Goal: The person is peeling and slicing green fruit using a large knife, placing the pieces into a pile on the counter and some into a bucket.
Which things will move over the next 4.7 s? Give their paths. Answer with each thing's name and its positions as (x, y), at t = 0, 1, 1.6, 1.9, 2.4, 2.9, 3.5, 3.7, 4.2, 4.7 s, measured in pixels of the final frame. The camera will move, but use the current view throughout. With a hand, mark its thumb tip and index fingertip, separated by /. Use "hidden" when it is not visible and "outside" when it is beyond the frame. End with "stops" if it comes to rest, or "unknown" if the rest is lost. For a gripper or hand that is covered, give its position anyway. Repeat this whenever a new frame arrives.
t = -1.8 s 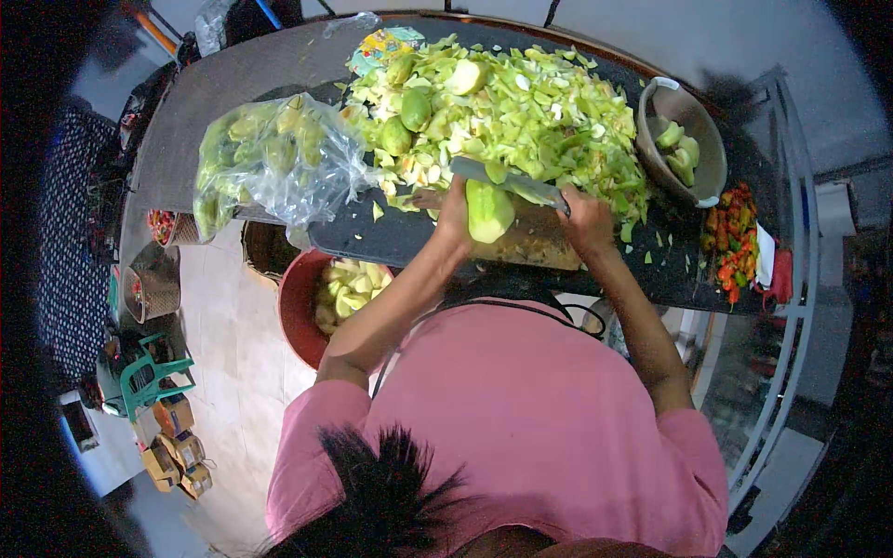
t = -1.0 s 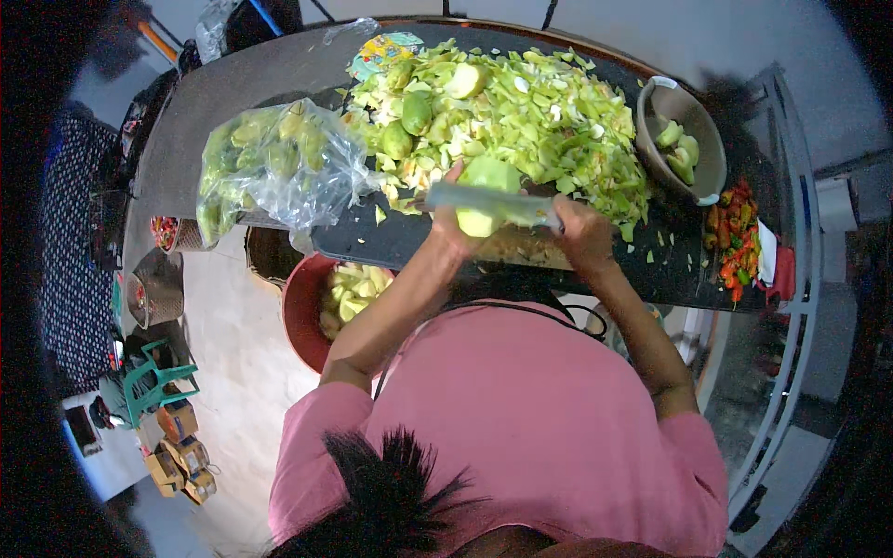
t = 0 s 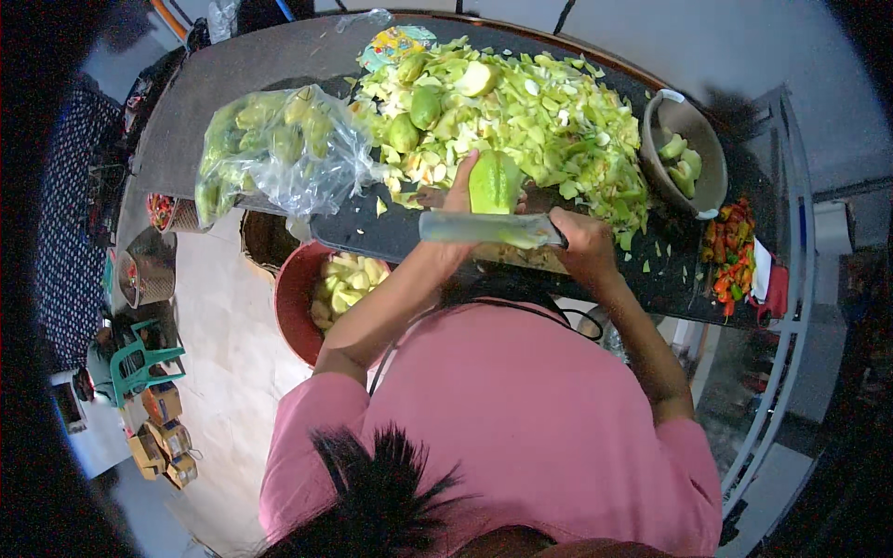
large knife with black handle: (498, 229) (488, 222) (489, 221) (490, 215) (512, 204) (502, 200) (512, 188) (544, 177) (528, 187) (590, 209)
partly peeled green fruit: (494, 193) (492, 194) (504, 198) (506, 201) (503, 199) (504, 207) (505, 218) (519, 189) (511, 210) (505, 200)
left hand: (472, 150)/(509, 165) (472, 156)/(505, 168) (484, 158)/(518, 172) (485, 161)/(519, 175) (489, 157)/(521, 173) (490, 159)/(526, 177) (488, 171)/(520, 181) (491, 180)/(520, 188) (514, 185)/(531, 194) (507, 198)/(510, 169)
right hand: (549, 240)/(556, 215) (551, 219)/(557, 205) (550, 227)/(558, 212) (549, 217)/(557, 207) (565, 219)/(573, 202) (557, 213)/(564, 199) (558, 216)/(567, 202) (565, 212)/(573, 206) (562, 213)/(572, 203) (591, 219)/(598, 216)

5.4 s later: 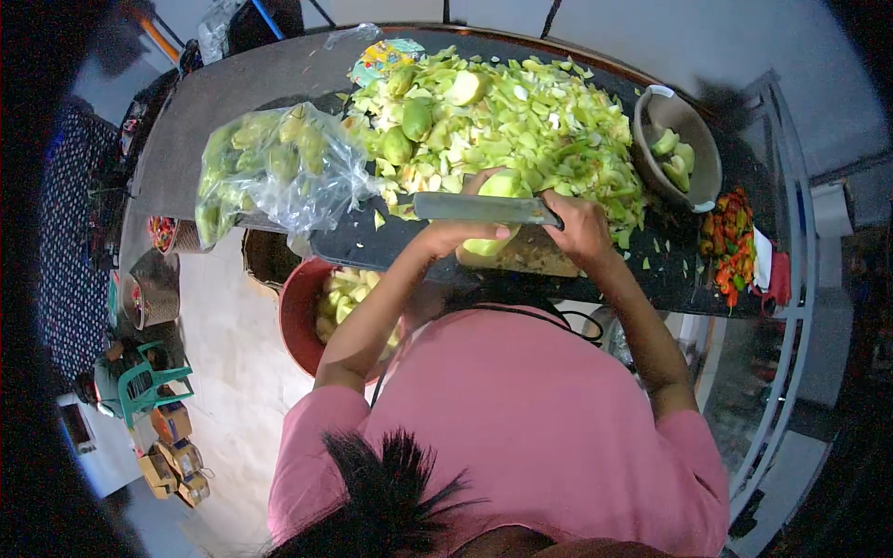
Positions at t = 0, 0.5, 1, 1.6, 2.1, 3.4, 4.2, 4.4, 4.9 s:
large knife with black handle: (491, 209) (549, 179) (513, 221) (564, 148) (558, 160) (495, 226) (501, 220) (495, 222) (525, 196)
partly peeled green fruit: (495, 215) (493, 223) (499, 234) (513, 221) (499, 229) (506, 197) (499, 196) (505, 198) (489, 209)
left hand: (510, 238)/(504, 172) (495, 250)/(508, 187) (466, 234)/(525, 223) (482, 216)/(537, 204) (448, 209)/(529, 208) (492, 162)/(513, 171) (486, 164)/(505, 177) (491, 166)/(509, 176) (477, 174)/(498, 180)
right hand: (546, 222)/(551, 203) (570, 218)/(575, 211) (563, 224)/(561, 203) (563, 199)/(565, 196) (567, 222)/(575, 226) (556, 233)/(563, 212) (559, 233)/(566, 209) (550, 236)/(556, 212) (565, 220)/(573, 208)

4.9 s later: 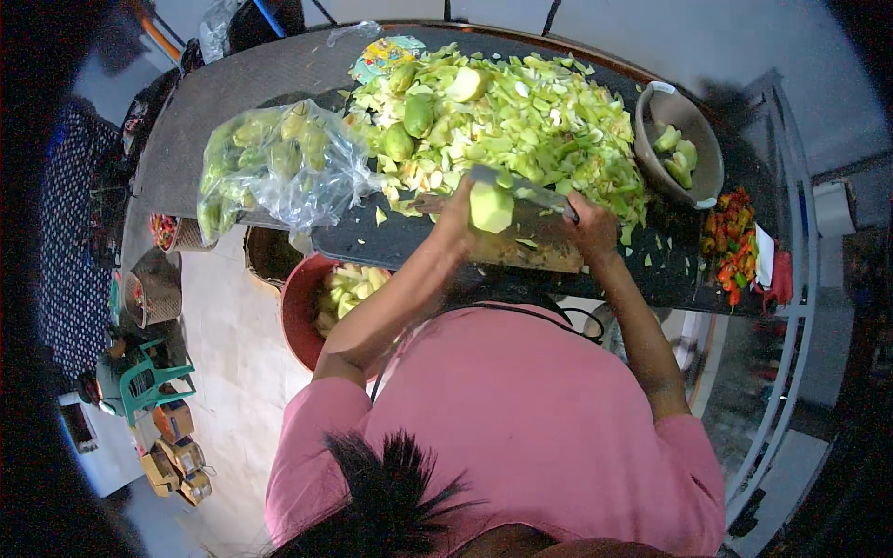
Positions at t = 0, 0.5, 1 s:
large knife with black handle: (527, 191) (500, 213) (534, 169)
right hand: (567, 216)/(576, 204) (549, 224)/(562, 208) (567, 205)/(574, 187)

